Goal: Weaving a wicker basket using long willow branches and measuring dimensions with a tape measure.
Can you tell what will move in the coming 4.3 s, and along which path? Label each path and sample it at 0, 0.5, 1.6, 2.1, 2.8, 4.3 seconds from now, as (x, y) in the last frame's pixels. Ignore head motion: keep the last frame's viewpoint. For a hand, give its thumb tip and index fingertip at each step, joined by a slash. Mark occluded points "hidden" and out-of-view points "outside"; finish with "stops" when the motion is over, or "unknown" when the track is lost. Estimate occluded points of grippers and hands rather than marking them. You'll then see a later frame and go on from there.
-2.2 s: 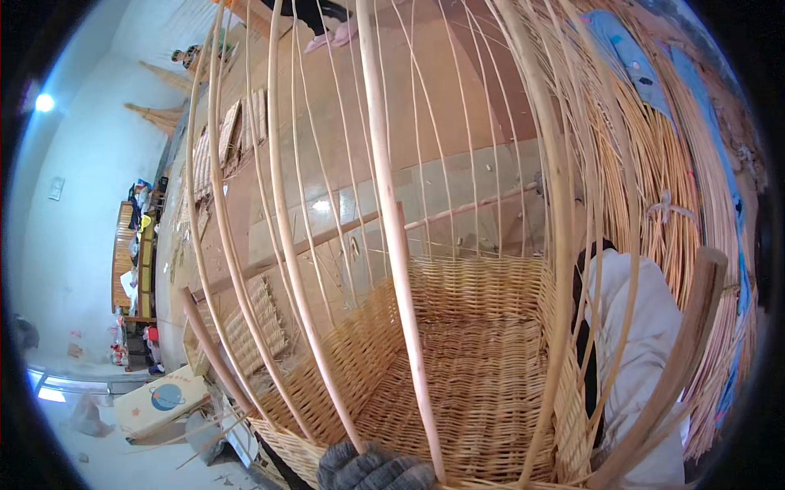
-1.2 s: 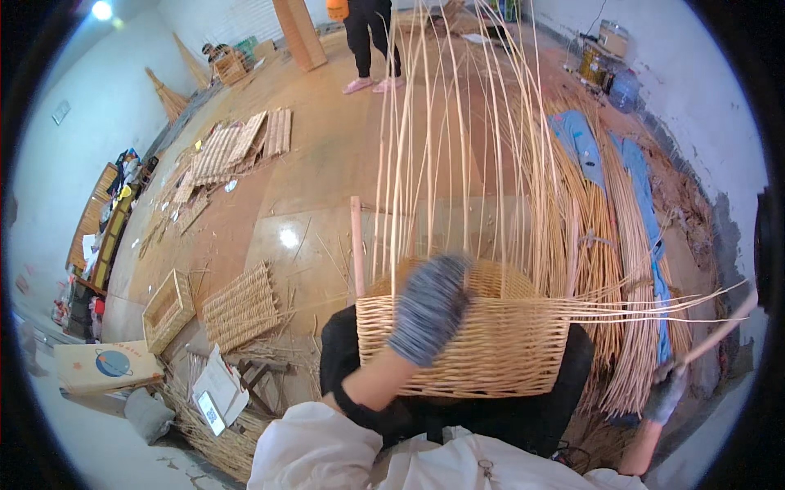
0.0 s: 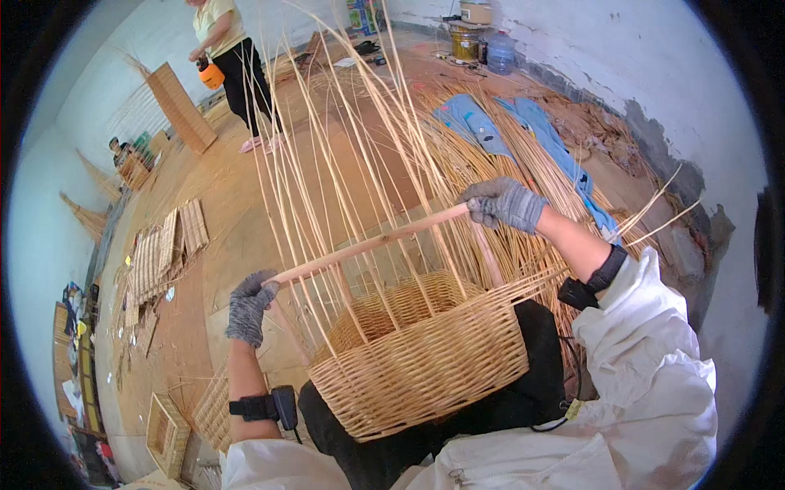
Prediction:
unfinished wicker basket: (415, 355) (418, 355) (418, 355) (416, 362) (363, 364) (424, 374)
thick wooden stick: (372, 243) (374, 244) (374, 249) (366, 262) (288, 247) (395, 287)
blue nail gun: hidden hidden hidden hidden (581, 417) (588, 368)
left hand: (275, 286)/(274, 276) (271, 283)/(272, 275) (270, 281)/(270, 273) (266, 286)/(266, 277) (229, 273)/(238, 276) (517, 399)/(520, 387)
right hand: (469, 205)/(461, 201) (469, 202)/(459, 211) (471, 220)/(462, 229) (462, 236)/(461, 234) (576, 393)/(577, 391) (582, 388)/(584, 368)

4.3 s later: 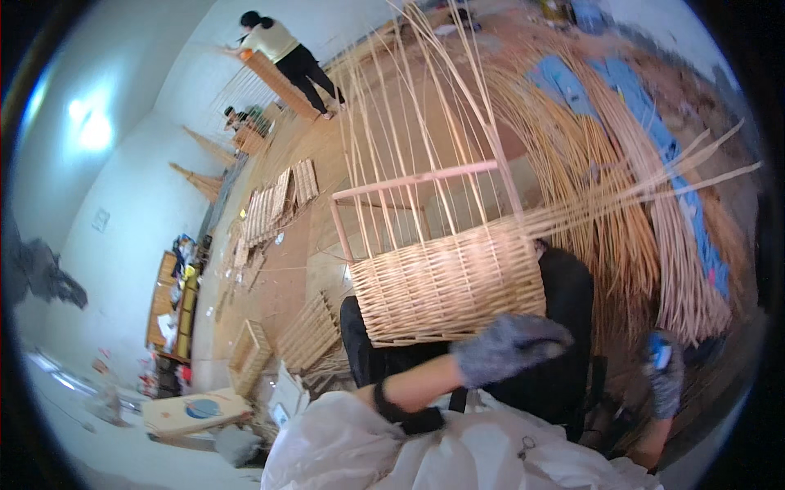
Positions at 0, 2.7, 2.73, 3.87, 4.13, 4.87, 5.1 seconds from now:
unfinished wicker basket: (444, 282) (425, 254) (424, 253) (458, 263) (458, 256) (465, 278) (471, 288)
left hand: (550, 345)/(558, 332) (241, 253)/(247, 240) (243, 254)/(250, 242) (322, 234)/(330, 238) (307, 240)/(316, 245) (336, 250)/(345, 249) (344, 251)/(356, 251)
right hand: (647, 377)/(655, 353) (535, 125)/(536, 138) (532, 123)/(536, 134) (563, 123)/(582, 145) (569, 125)/(585, 136) (585, 161)/(588, 161) (583, 181)/(592, 173)

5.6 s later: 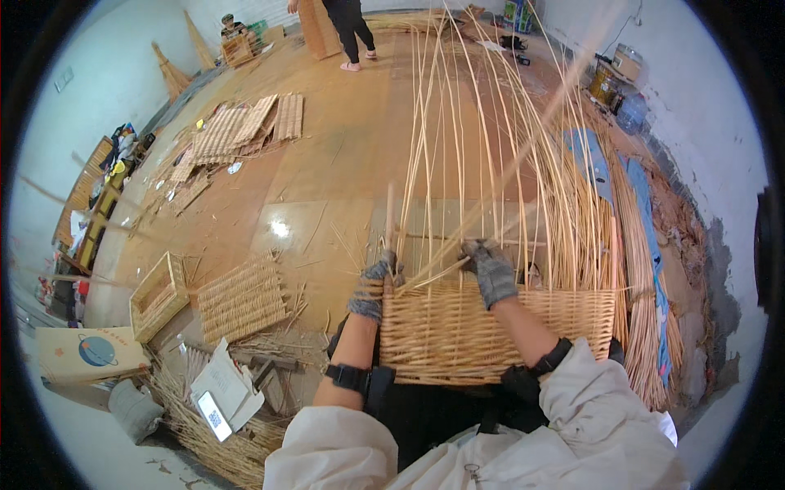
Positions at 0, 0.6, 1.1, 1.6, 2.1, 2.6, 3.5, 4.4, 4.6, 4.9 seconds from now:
unfinished wicker basket: (494, 331) (497, 330) (494, 325) (502, 322) (508, 323) (511, 326) (521, 323) (500, 323) (498, 327) (505, 323)
left hand: (391, 252)/(400, 264) (407, 248)/(417, 262) (403, 283)/(403, 273) (426, 312)/(415, 293) (484, 291)/(471, 270) (532, 300)/(520, 265) (590, 305)/(580, 274) (419, 293)/(404, 282) (425, 290)/(412, 278) (420, 284)/(416, 276)
right hand: (480, 239)/(473, 242) (441, 235)/(446, 235) (417, 286)/(424, 277) (499, 249)/(498, 249) (549, 264)/(545, 260) (533, 244)/(533, 234) (618, 268)/(619, 254) (402, 278)/(413, 271) (388, 264)/(403, 258) (475, 268)/(473, 271)

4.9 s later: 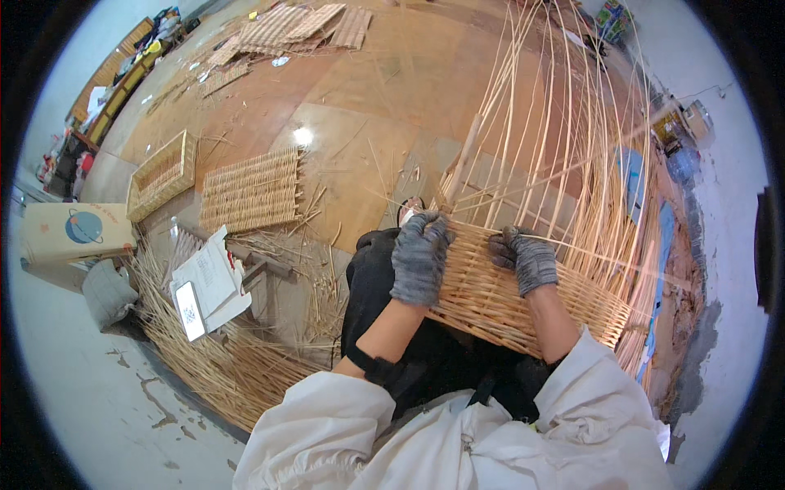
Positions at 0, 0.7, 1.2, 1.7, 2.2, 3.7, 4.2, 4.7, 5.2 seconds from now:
left hand: (446, 225)/(443, 215) (522, 268)/(519, 237) (527, 276)/(513, 249) (574, 301)/(577, 267) (461, 253)/(441, 230) (503, 254)/(501, 228) (534, 264)/(528, 215) (586, 308)/(577, 278) (435, 237)/(414, 216)
right hand: (506, 226)/(501, 229) (570, 240)/(562, 236) (563, 226)/(571, 211) (604, 283)/(608, 272) (562, 258)/(560, 240) (522, 200)/(524, 179) (581, 226)/(585, 210) (604, 249)/(616, 227) (487, 263)/(479, 245)

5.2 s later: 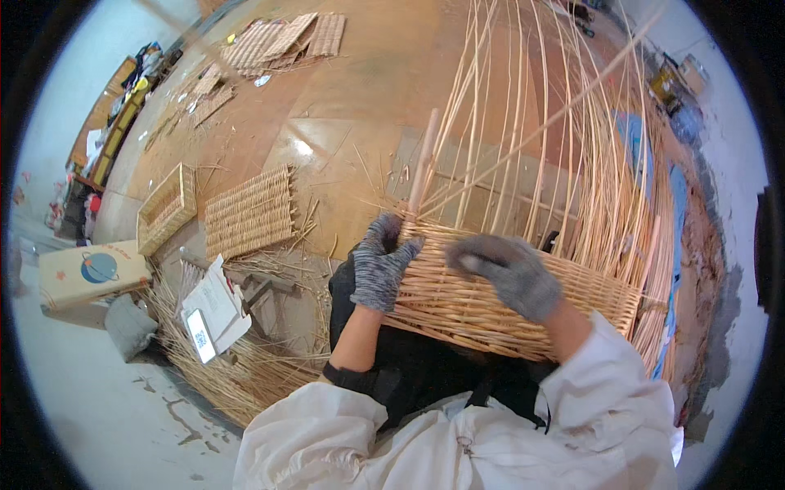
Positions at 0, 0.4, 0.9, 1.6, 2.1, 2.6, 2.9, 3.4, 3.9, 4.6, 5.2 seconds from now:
unfinished wicker basket: (509, 294) (498, 294) (513, 289) (511, 290) (522, 294) (503, 294) (511, 289) (508, 283) (516, 293) (519, 297) (523, 285)
left hand: (418, 240)/(397, 221) (432, 229)/(421, 215) (455, 242)/(442, 218) (468, 246)/(450, 218) (525, 264)/(510, 227) (571, 285)/(562, 254) (498, 268)/(479, 244) (438, 250)/(417, 222) (503, 271)/(492, 220) (528, 280)/(524, 244) (398, 238)/(392, 225)
right hand: (468, 266)/(460, 247) (403, 206)/(417, 198) (489, 201)/(491, 187) (553, 177)/(543, 168) (557, 173)/(564, 155) (613, 238)/(627, 215) (632, 226)/(642, 211) (446, 213)/(449, 217) (516, 163)/(522, 142) (594, 272)/(602, 254) (357, 208)/(364, 199)

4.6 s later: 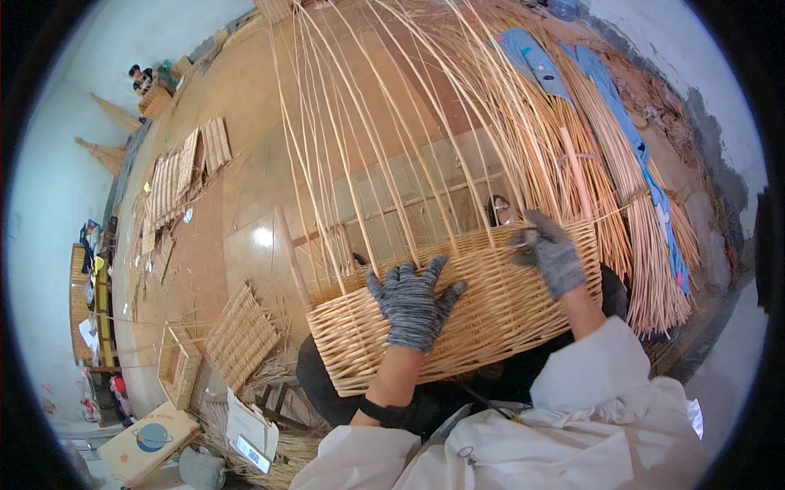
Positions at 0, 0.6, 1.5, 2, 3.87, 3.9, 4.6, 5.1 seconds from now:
unfinished wicker basket: (460, 306) (460, 291) (461, 305) (445, 310) (445, 310) (448, 309) (453, 301) (444, 310)
left hand: (459, 287)/(438, 256) (329, 316)/(318, 309) (449, 274)/(420, 253) (335, 310)/(319, 293) (418, 278)/(393, 260) (418, 278)/(393, 260) (317, 306)/(312, 291) (375, 291)/(348, 280)
right hand: (527, 233)/(527, 208) (262, 331)/(263, 321) (418, 203)/(404, 177) (373, 265)/(366, 255) (437, 233)/(439, 234) (437, 231)/(439, 233) (285, 315)/(288, 299) (348, 210)/(341, 189)

